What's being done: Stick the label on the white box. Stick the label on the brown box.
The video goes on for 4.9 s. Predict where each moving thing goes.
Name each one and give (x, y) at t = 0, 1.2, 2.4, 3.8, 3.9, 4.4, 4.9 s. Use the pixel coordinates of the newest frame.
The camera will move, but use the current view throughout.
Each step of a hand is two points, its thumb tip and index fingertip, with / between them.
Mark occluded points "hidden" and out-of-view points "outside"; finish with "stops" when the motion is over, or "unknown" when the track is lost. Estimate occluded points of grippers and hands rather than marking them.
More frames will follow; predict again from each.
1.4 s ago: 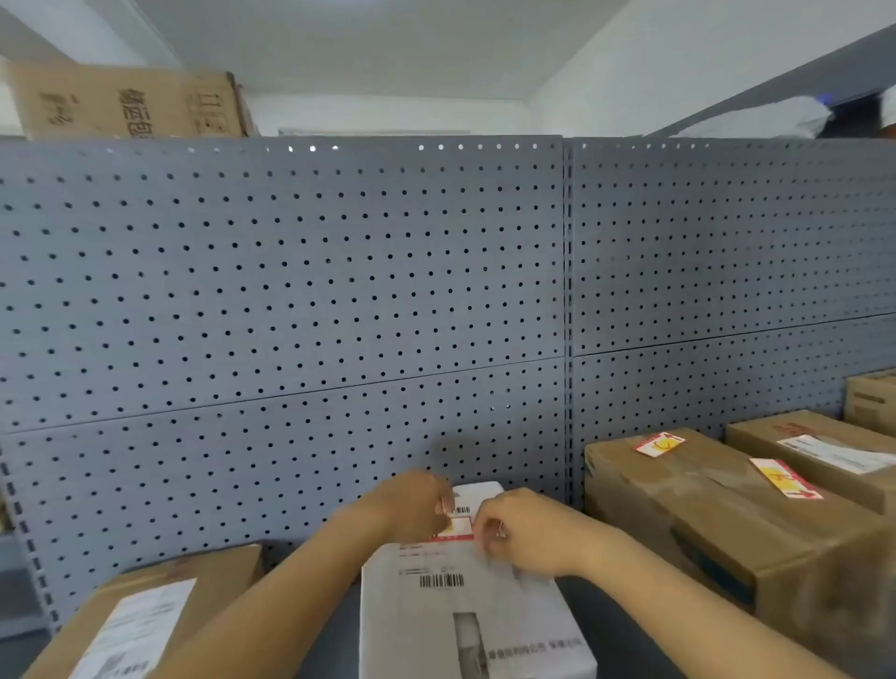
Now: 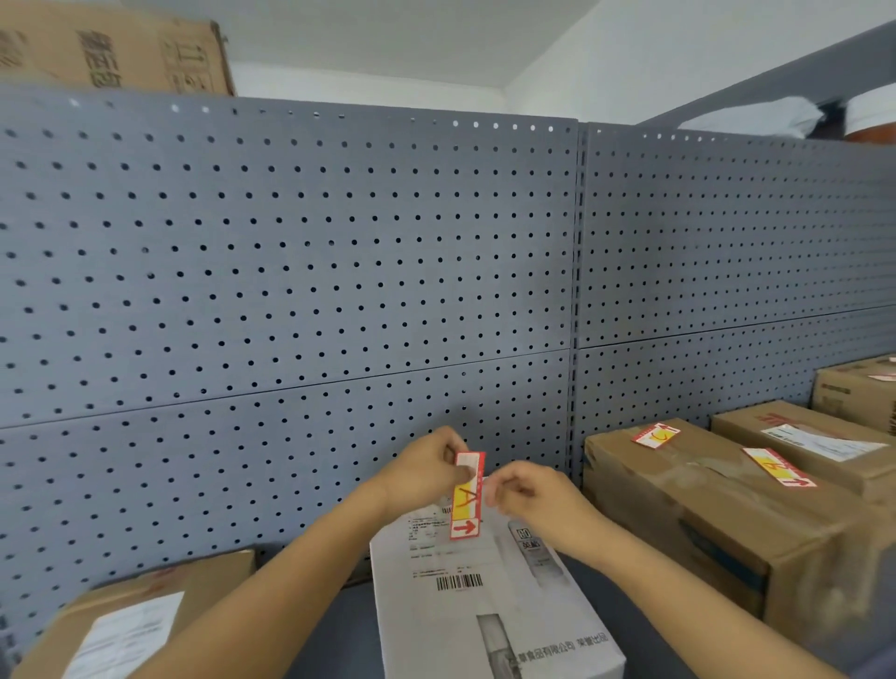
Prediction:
red and yellow label A: (468, 494) outside outside outside outside stops
left hand: (472, 467)/(469, 462) outside outside outside outside outside outside
right hand: (489, 489)/(483, 496) outside outside outside outside outside outside

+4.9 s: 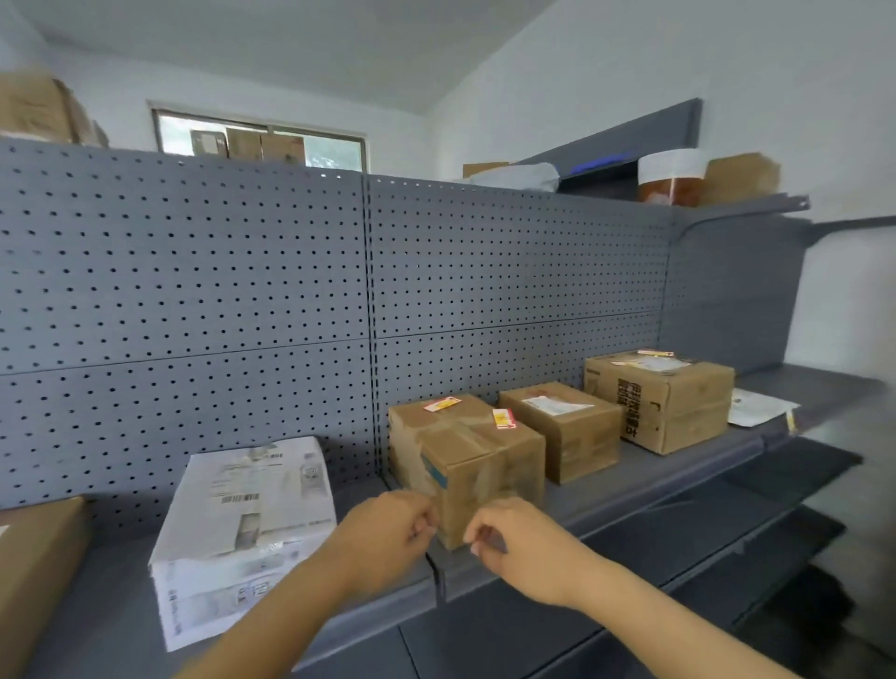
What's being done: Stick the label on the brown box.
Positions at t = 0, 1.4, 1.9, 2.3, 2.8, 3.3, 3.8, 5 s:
red and yellow label B: (504, 419) (507, 407) (498, 391) (464, 398) (358, 448) (331, 512) (314, 590) (261, 621)
left hand: (429, 526)/(439, 526) (476, 395)/(474, 402) (474, 395)/(471, 399) (449, 401)/(450, 401) (342, 464)/(348, 466) (287, 556)/(294, 559) (247, 662)/(255, 664) outside/(251, 666)
right hand: (471, 544)/(461, 542) (501, 409)/(501, 400) (496, 391)/(494, 380) (465, 399)/(460, 376) (360, 449)/(358, 431) (339, 510)/(342, 503) (327, 587)/(328, 579) (278, 621)/(272, 612)

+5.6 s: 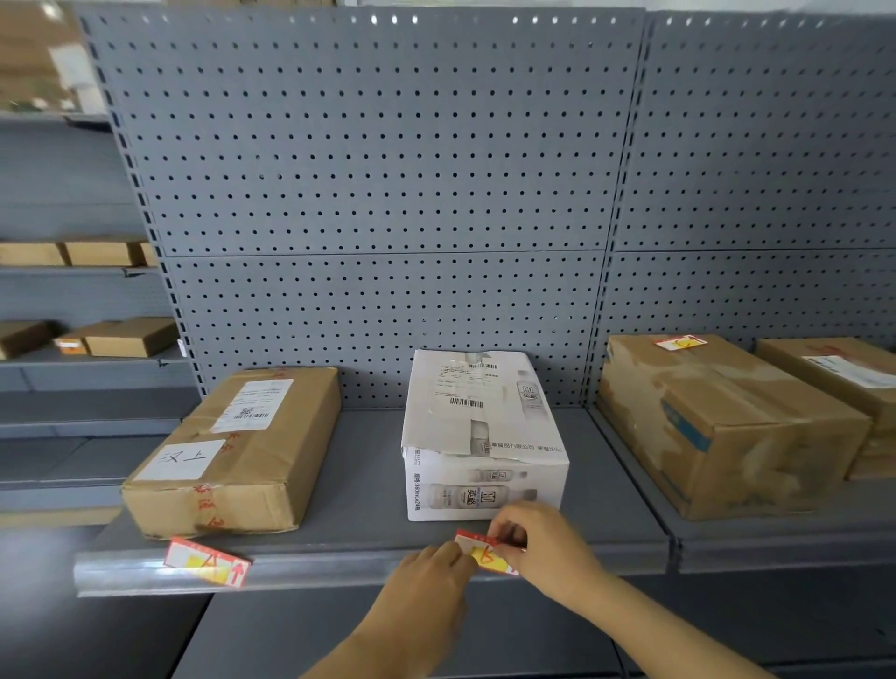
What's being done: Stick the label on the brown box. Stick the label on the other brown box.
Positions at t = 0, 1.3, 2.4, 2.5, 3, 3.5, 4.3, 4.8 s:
red and yellow label B: (487, 553) hidden hidden hidden hidden hidden (514, 551) (514, 551)
red and yellow label C: (680, 343) (680, 343) (670, 346) (665, 348) (661, 350) (698, 350) (824, 395) (819, 498)
left hand: (453, 576)/(477, 551) (726, 393)/(735, 392) (671, 314)/(674, 320) (666, 312)/(671, 317) (666, 310)/(671, 316) (685, 318)/(688, 326) (817, 393)/(818, 395) (792, 515)/(794, 511)
right hand: (485, 549)/(487, 541) (799, 419)/(793, 418) (694, 330)/(683, 325) (686, 332)/(673, 324) (676, 343)/(667, 336) (695, 345)/(698, 333) (856, 388)/(856, 387) (861, 497)/(856, 492)

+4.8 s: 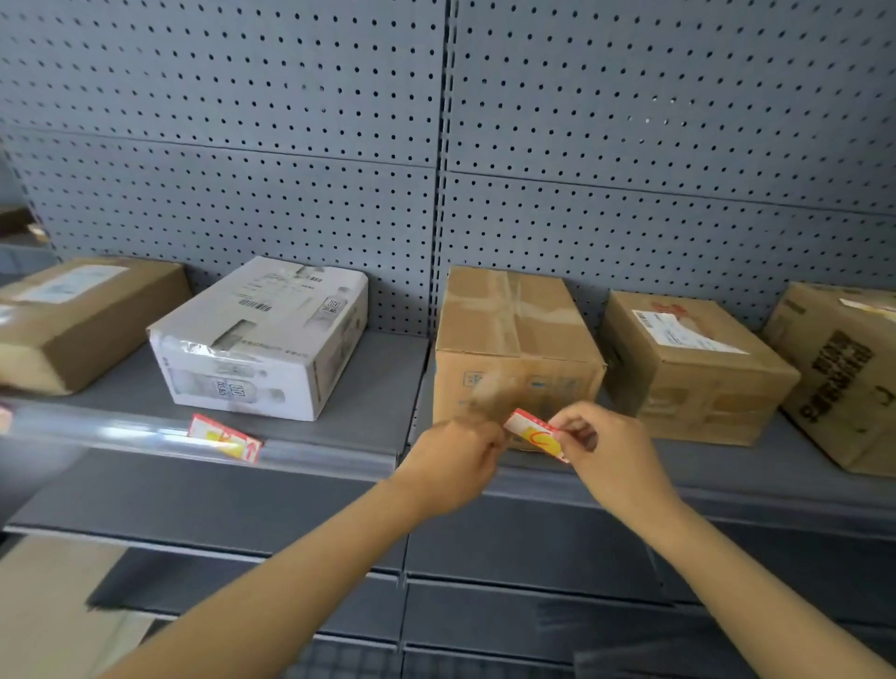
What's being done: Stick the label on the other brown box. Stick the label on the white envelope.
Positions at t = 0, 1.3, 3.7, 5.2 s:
red and yellow label C: (539, 435) (510, 473) hidden hidden
left hand: (490, 444)/(503, 442) (458, 548)/(487, 506) outside outside
right hand: (562, 437)/(548, 430) (525, 475)/(519, 463) outside outside

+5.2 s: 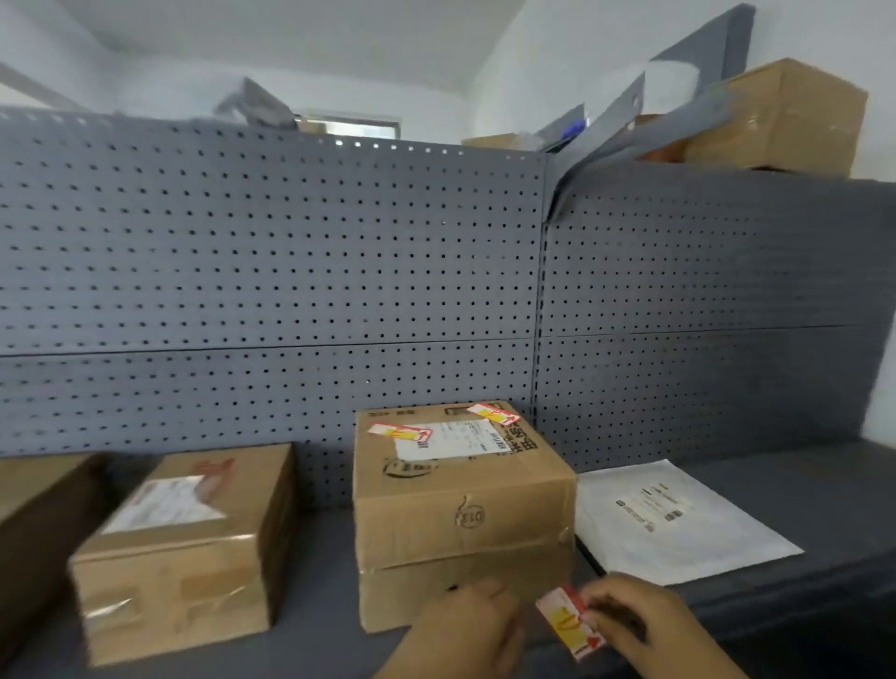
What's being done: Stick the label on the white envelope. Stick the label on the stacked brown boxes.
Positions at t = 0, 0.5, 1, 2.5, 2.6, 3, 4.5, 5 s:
red and yellow label D: (570, 622) outside outside outside outside outside hidden hidden
left hand: (520, 616)/(512, 612) outside outside outside outside outside (388, 415)/(401, 407) (385, 386)/(393, 387)
right hand: (582, 627)/(578, 620) outside/(196, 678) outside outside outside outside (424, 433)/(420, 427) (393, 427)/(404, 418)

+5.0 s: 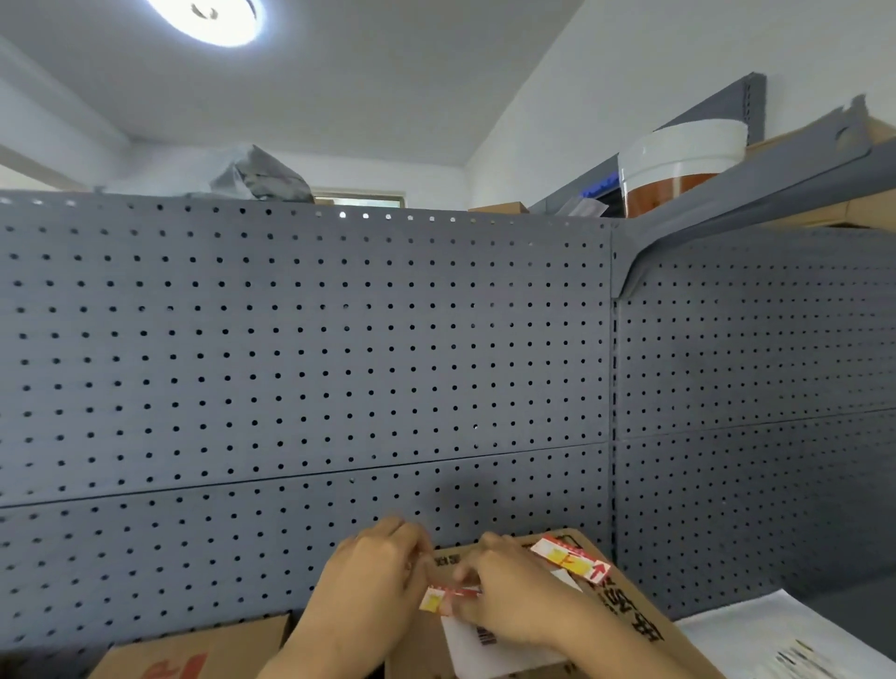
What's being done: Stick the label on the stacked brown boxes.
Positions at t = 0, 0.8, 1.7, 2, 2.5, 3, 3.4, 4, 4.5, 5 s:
red and yellow label E: (448, 601) (496, 617) outside outside outside outside outside hidden hidden hidden
red and yellow label F: (570, 559) (570, 559) (570, 559) (570, 559) (570, 559) (570, 559) (570, 559) (569, 558) (538, 555) (602, 544)
left hand: (432, 545)/(442, 541) (448, 601)/(459, 599) outside outside outside outside outside outside (568, 557)/(568, 566) (603, 552)/(596, 564)
right hand: (442, 600)/(452, 575) (505, 598)/(486, 584) outside outside outside outside outside (638, 591)/(623, 588) (556, 547)/(570, 539) (617, 534)/(611, 526)

